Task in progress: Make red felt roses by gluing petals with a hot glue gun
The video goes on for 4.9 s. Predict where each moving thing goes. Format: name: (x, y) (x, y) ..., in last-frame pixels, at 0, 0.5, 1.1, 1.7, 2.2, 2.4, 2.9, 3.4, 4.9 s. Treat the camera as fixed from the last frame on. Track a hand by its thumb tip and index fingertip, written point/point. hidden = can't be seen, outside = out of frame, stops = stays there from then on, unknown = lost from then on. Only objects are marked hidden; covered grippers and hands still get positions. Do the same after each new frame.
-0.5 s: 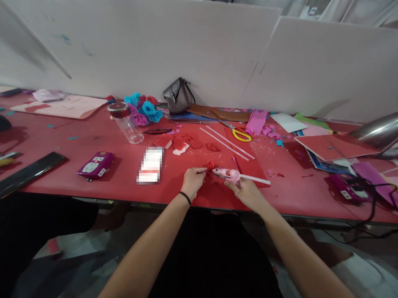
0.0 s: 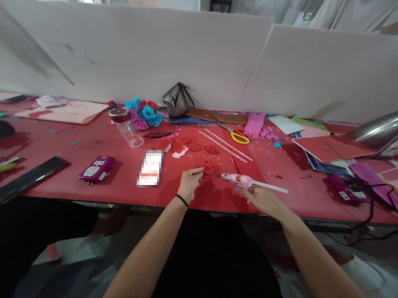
red felt rose: (208, 167) (201, 135) (209, 136) (211, 136) (212, 135) (210, 136) (210, 139) (210, 139) (207, 137)
pink hot glue gun: (241, 180) (277, 163) (277, 155) stops
left hand: (204, 174)/(205, 169) (200, 145)/(197, 142) (208, 145)/(205, 142) (210, 145)/(207, 141) (210, 144)/(206, 138) (209, 142)/(206, 139) (209, 143)/(206, 142) (208, 143)/(204, 142) (207, 143)/(204, 139)
right hand: (238, 187)/(239, 187) (274, 162)/(274, 155) (209, 139)/(208, 142) (211, 138)/(209, 139) (211, 139)/(208, 138) (209, 141)/(206, 139) (215, 137)/(212, 140) (222, 135)/(218, 136) (206, 144)/(205, 145)

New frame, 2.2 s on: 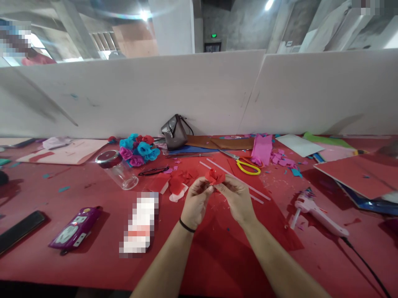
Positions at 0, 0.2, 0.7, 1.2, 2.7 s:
right hand: (215, 184)/(211, 181) (213, 187)/(209, 184) (220, 181)/(216, 184) (229, 176)/(223, 177) (210, 188)/(208, 188)

